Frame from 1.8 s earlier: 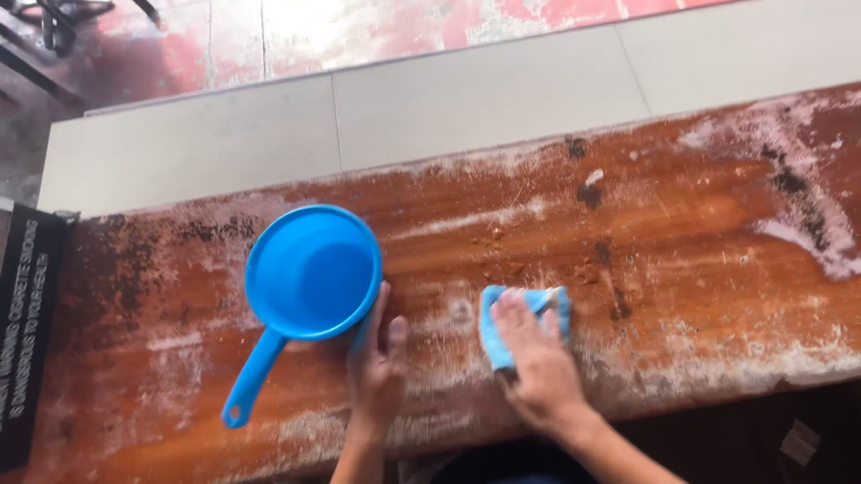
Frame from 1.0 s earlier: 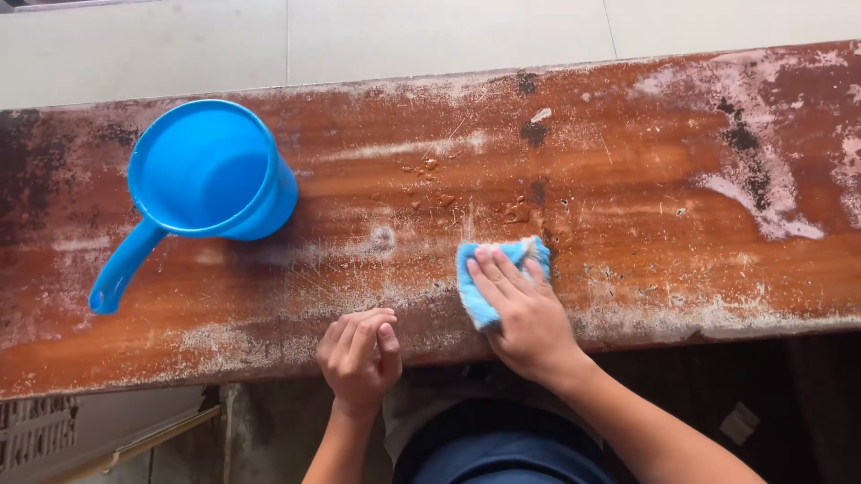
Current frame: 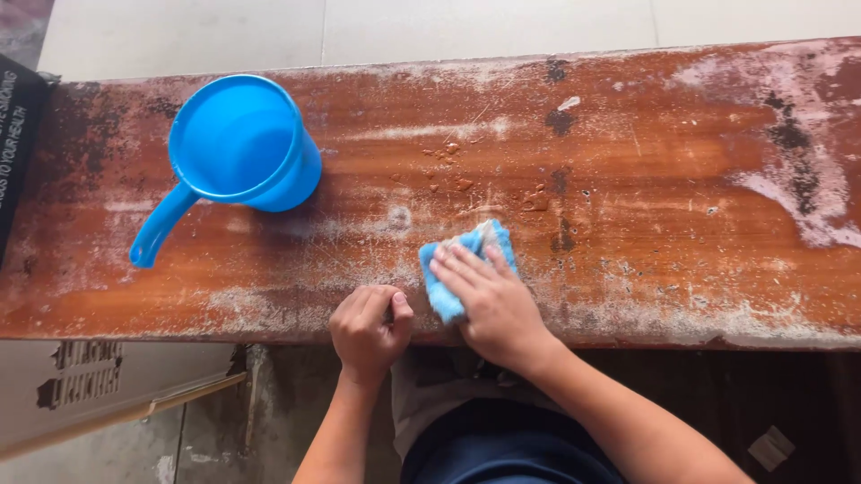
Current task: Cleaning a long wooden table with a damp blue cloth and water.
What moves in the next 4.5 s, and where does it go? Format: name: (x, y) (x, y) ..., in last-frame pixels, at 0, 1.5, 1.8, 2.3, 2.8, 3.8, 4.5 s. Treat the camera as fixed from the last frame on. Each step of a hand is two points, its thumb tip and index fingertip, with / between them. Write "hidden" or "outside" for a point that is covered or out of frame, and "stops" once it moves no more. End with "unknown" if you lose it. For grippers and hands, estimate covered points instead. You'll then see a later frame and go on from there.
light blue cloth: (464, 266) (479, 271) (436, 234) (454, 257) (446, 219) (480, 106) (430, 115)
left hand: (395, 294)/(397, 297) (395, 291)/(386, 278) (405, 288)/(390, 262) (421, 295)/(406, 259) (423, 247)/(379, 186) (428, 250)/(379, 151) (424, 241)/(382, 141)
right hand: (467, 308)/(436, 261) (494, 310)/(457, 289) (460, 266)/(417, 233) (457, 290)/(426, 257) (454, 256)/(418, 221) (472, 127)/(455, 106) (426, 143)/(406, 109)

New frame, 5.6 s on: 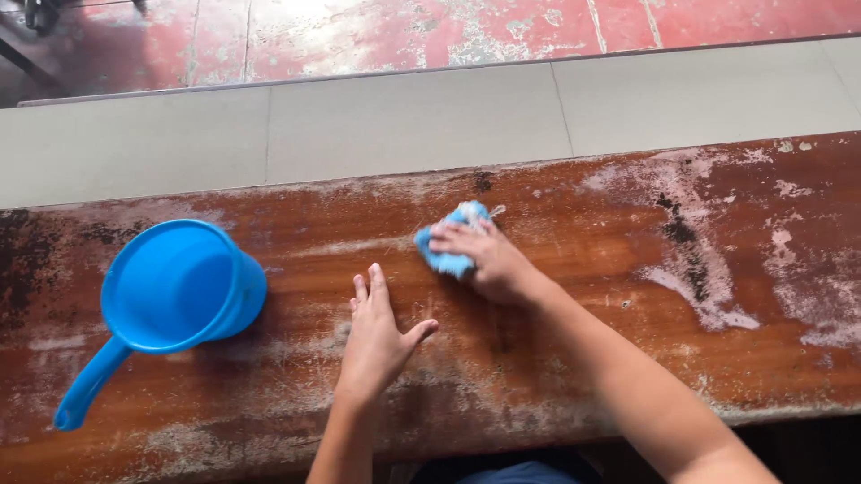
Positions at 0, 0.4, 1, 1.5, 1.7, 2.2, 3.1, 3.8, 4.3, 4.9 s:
light blue cloth: (455, 238) (459, 220) (503, 237) (513, 240) (464, 265) (479, 298) (482, 320) (486, 298) (488, 331) (530, 397)
left hand: (441, 327)/(373, 267) (465, 340)/(402, 283) (473, 369)/(405, 285) (466, 372)/(405, 285) (459, 373)/(403, 286) (459, 369)/(403, 287) (448, 383)/(428, 359) (444, 389)/(445, 397) (457, 394)/(431, 378) (460, 390)/(434, 367)
right hand: (463, 267)/(430, 245) (478, 249)/(441, 230) (501, 275)/(480, 256) (504, 268)/(486, 243) (471, 286)/(449, 263) (491, 320)/(464, 282) (499, 356)/(460, 327) (493, 334)/(457, 302) (492, 369)/(459, 337) (556, 435)/(506, 407)

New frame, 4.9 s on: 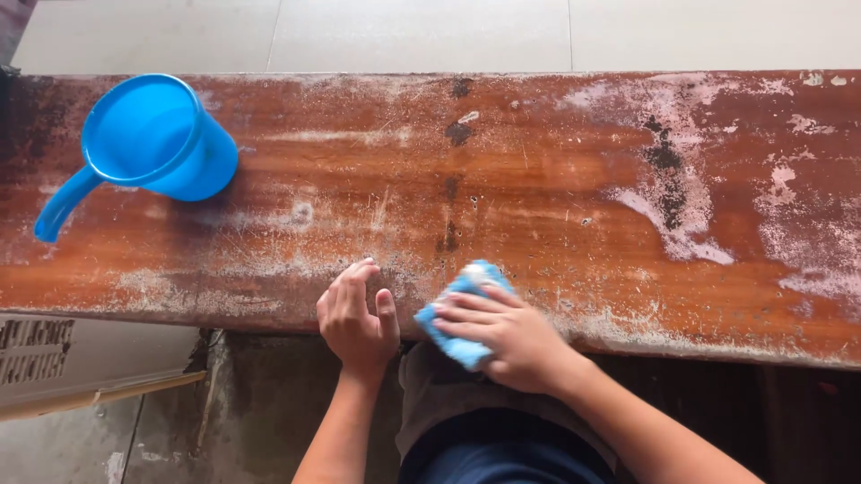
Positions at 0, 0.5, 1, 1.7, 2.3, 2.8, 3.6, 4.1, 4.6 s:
light blue cloth: (465, 315) (515, 304) (579, 284) (589, 315) (625, 298) (613, 218) (576, 207) (566, 127) (563, 100)
left hand: (385, 286)/(373, 267) (393, 281)/(388, 270) (514, 321)/(497, 282) (593, 307)/(563, 259) (606, 305)/(552, 243) (595, 277)/(534, 225) (578, 196)/(517, 147) (571, 168)/(512, 128) (587, 157)/(527, 115)
right hand: (484, 354)/(439, 319) (516, 342)/(485, 304) (566, 320)/(541, 279) (601, 359)/(560, 325) (655, 335)/(605, 316) (629, 246)/(584, 241) (605, 226)/(565, 229) (567, 148)/(540, 146) (556, 128)/(533, 118)

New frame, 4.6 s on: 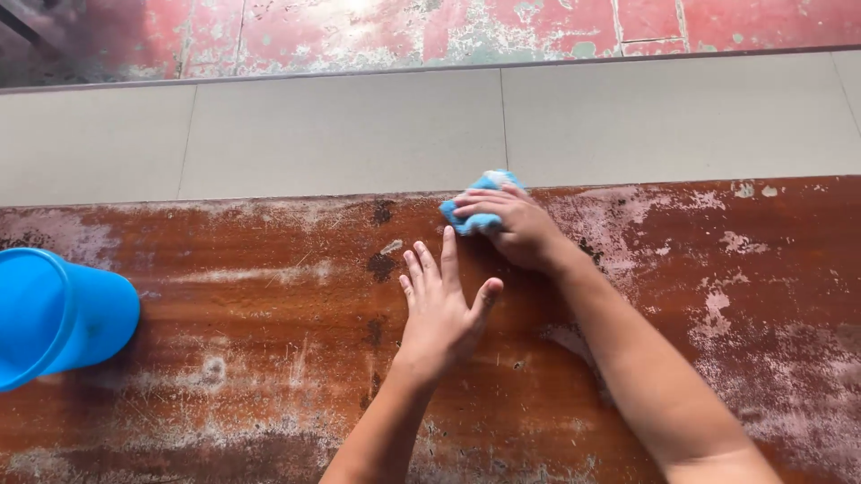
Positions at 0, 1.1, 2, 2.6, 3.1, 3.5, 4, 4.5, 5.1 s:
light blue cloth: (482, 203) (556, 319) (623, 421) (575, 397) (582, 404) (635, 402) (653, 435) (679, 425) (660, 407)
left hand: (502, 282)/(442, 228) (544, 364)/(489, 293) (591, 451)/(545, 375) (592, 449)/(563, 373) (592, 437)/(559, 374) (637, 479)/(581, 407) outside/(578, 407) (646, 483)/(579, 406) (651, 481)/(586, 408)
right hand: (478, 232)/(454, 221) (567, 349)/(532, 329) (607, 466)/(590, 402) (544, 430)/(545, 376) (559, 440)/(560, 385) (625, 439)/(604, 389) (661, 459)/(624, 432) (687, 453)/(648, 436) (653, 439)/(628, 421)

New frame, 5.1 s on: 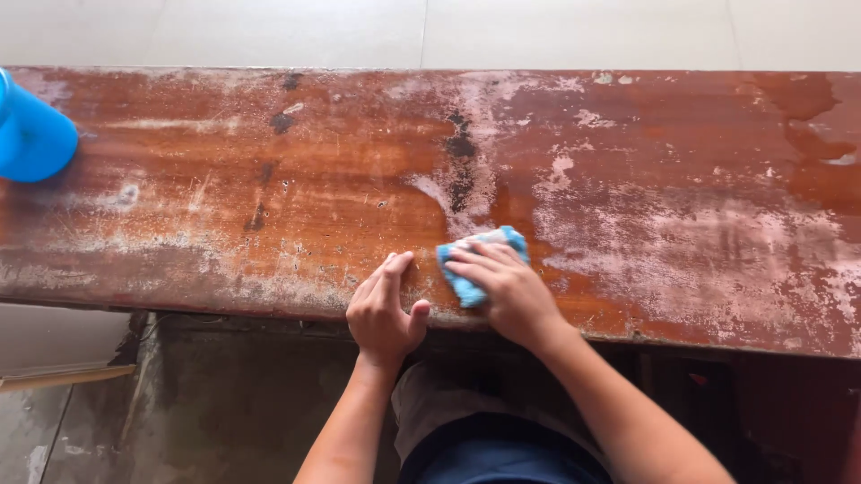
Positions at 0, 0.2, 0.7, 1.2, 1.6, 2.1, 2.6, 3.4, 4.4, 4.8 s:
light blue cloth: (480, 265) (471, 312) (463, 286) (496, 262) (509, 216) (522, 160) (483, 145) (466, 126) (500, 113) (524, 154)
left hand: (433, 297)/(407, 252) (430, 296)/(408, 255) (426, 290)/(405, 254) (443, 281)/(413, 249) (486, 228)/(427, 174) (492, 199)/(440, 166) (492, 187)/(440, 160) (497, 194)/(444, 155) (472, 145)/(439, 144) (471, 133)/(456, 123)
right hand: (473, 295)/(448, 272) (486, 344)/(448, 326) (475, 321)/(440, 293) (497, 301)/(472, 264) (516, 250)/(489, 217) (521, 192)/(494, 166) (488, 171)/(470, 154) (484, 143)/(462, 142) (499, 127)/(490, 132) (517, 166)/(514, 173)

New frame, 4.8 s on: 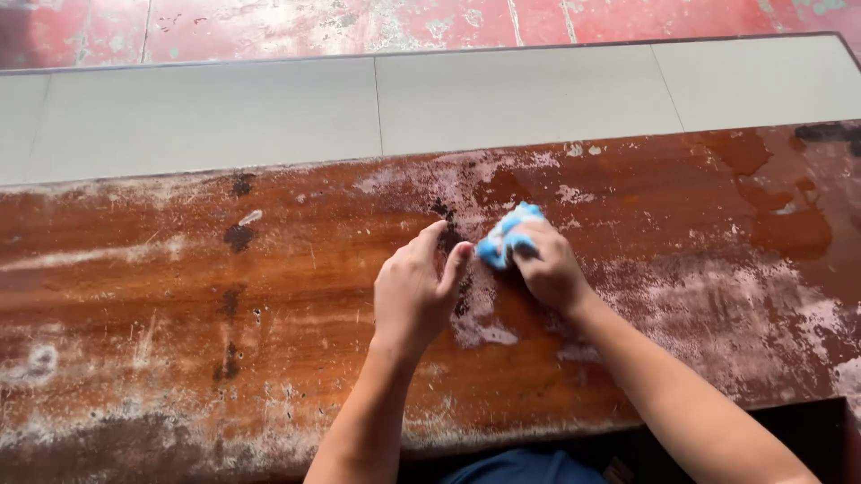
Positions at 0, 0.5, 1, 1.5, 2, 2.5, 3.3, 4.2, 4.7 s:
light blue cloth: (510, 235) (509, 278) (525, 359) (566, 403) (594, 419) (628, 419) (658, 419) (692, 404) (676, 389)
left hand: (466, 241)/(440, 218) (497, 269)/(460, 230) (494, 278)/(443, 242) (545, 377)/(496, 333) (585, 424)/(531, 367) (588, 422)/(536, 376) (590, 418)/(540, 373) stops
right hand: (505, 250)/(502, 255) (510, 314)/(490, 303) (534, 396)/(515, 390) (581, 452)/(558, 437) (619, 470)/(598, 451) (648, 458)/(620, 441) (681, 445)/(656, 435) (718, 422)/(684, 420) (679, 400)/(656, 402)

